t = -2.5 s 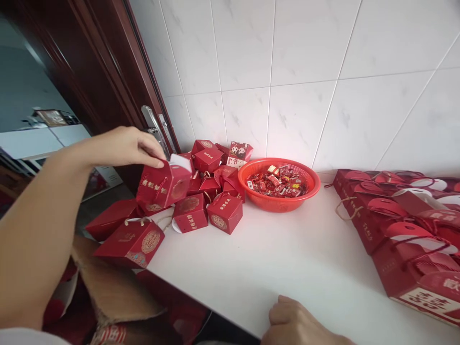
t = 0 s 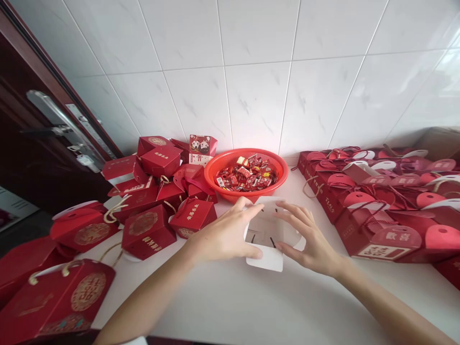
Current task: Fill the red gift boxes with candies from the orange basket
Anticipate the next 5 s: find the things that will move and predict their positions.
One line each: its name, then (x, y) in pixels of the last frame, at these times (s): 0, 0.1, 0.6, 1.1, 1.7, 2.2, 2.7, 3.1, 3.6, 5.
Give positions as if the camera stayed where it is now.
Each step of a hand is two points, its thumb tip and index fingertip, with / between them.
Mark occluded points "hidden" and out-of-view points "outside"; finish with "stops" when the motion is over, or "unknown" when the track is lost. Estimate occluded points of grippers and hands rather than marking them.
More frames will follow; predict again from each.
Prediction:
small red gift box with cord handle: (266, 235) (266, 235) (266, 235) (264, 236) (260, 229) (257, 230) (257, 228) stops
left hand: (259, 256)/(264, 208) (260, 258)/(265, 209) (264, 262)/(265, 213) (256, 262)/(263, 213) (245, 233)/(249, 198) (237, 212)/(232, 206) (246, 199)/(233, 204) (241, 201)/(237, 198) (261, 183)/(258, 179) (244, 165)/(248, 157)
right hand: (277, 241)/(271, 216) (278, 240)/(271, 215) (277, 246)/(274, 210) (272, 246)/(272, 216) (282, 211)/(278, 205) (263, 213)/(265, 218) (271, 212)/(272, 215) (280, 215)/(279, 218) (296, 203)/(290, 202) (249, 178)/(248, 166)

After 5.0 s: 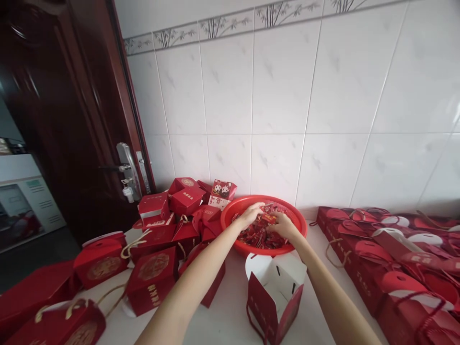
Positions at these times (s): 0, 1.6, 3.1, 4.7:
handful of red wrapped candies: (270, 219) hidden (293, 211) (289, 211)
left hand: (263, 213)/(268, 205) (276, 244)/(273, 239) (266, 211)/(257, 202) (269, 248)/(263, 243)

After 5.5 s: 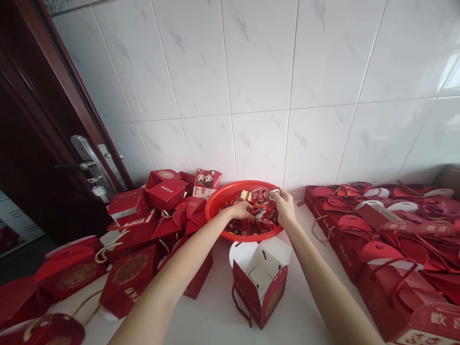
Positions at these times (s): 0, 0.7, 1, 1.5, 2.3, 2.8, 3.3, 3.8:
left hand: (254, 221)/(255, 219) (247, 203)/(248, 205) (250, 213)/(253, 212) (253, 221)/(260, 205) (249, 200)/(254, 196) (250, 202)/(252, 200) (256, 195)/(252, 200) (255, 195)/(248, 200)

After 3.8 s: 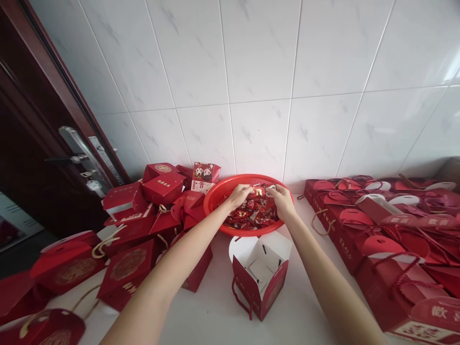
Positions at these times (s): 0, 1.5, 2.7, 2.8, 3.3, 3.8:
left hand: (253, 190)/(247, 196) (257, 210)/(256, 201) (256, 186)/(258, 191) (257, 188)/(262, 185) (254, 193)/(263, 180) (260, 219)/(252, 217)
right hand: (265, 189)/(271, 193) (275, 185)/(273, 187) (273, 186)/(274, 187) stops

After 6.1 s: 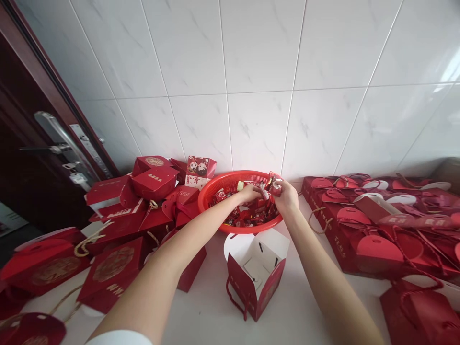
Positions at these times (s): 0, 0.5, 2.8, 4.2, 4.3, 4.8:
handful of red wrapped candies: (274, 186) (273, 189) (275, 187) (280, 208) (272, 222) (262, 225)
left hand: (264, 198)/(265, 199) (259, 195)/(264, 189) (252, 185)/(256, 184) (256, 221)/(263, 223) (250, 234)/(254, 240) (243, 285)/(251, 251)
right hand: (274, 182)/(275, 181) (277, 181)/(279, 181) (276, 181)/(278, 181) (270, 207)/(272, 211) (267, 222)/(267, 229) (257, 229)/(256, 235)

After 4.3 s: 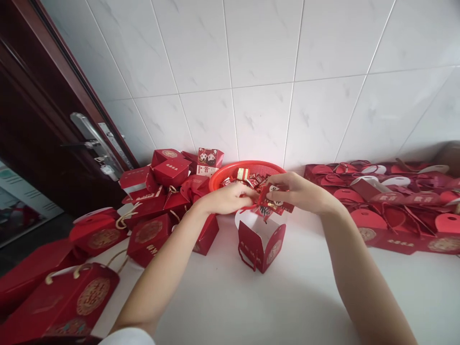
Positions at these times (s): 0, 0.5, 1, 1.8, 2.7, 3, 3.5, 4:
small red gift box with cord handle: (261, 241) (262, 244) (260, 246) (261, 253) (265, 256) (268, 253) (271, 257) (280, 253)
handful of red wrapped candies: (273, 199) (264, 201) (265, 214) (265, 255) (265, 255) hidden hidden hidden
left hand: (254, 205)/(258, 211) (249, 242)/(256, 221) (242, 248)/(240, 230) (240, 254)/(241, 237) (252, 266)/(255, 234) (263, 250)/(262, 233) (268, 253)/(262, 240) (276, 255)/(280, 241)
right hand: (267, 193)/(267, 199) (259, 198)/(258, 203) (254, 213)/(255, 220) (255, 227)/(245, 234) (284, 251)/(284, 261) (288, 255)/(288, 228) (287, 259)/(280, 241) (290, 233)/(283, 224)

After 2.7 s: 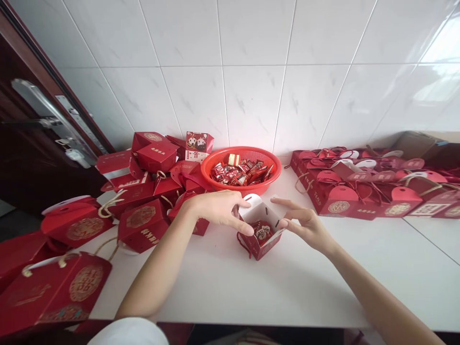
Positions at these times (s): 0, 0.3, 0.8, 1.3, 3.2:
small red gift box with cord handle: (260, 230) (263, 228) (266, 231) (273, 227) hidden
left hand: (253, 235)/(251, 211) (261, 222)/(258, 209) (264, 225)/(258, 216) (271, 226)/(273, 216) unknown
right hand: (280, 220)/(279, 230) (283, 224)/(282, 202) (282, 228)/(275, 215) (283, 207)/(276, 201) unknown

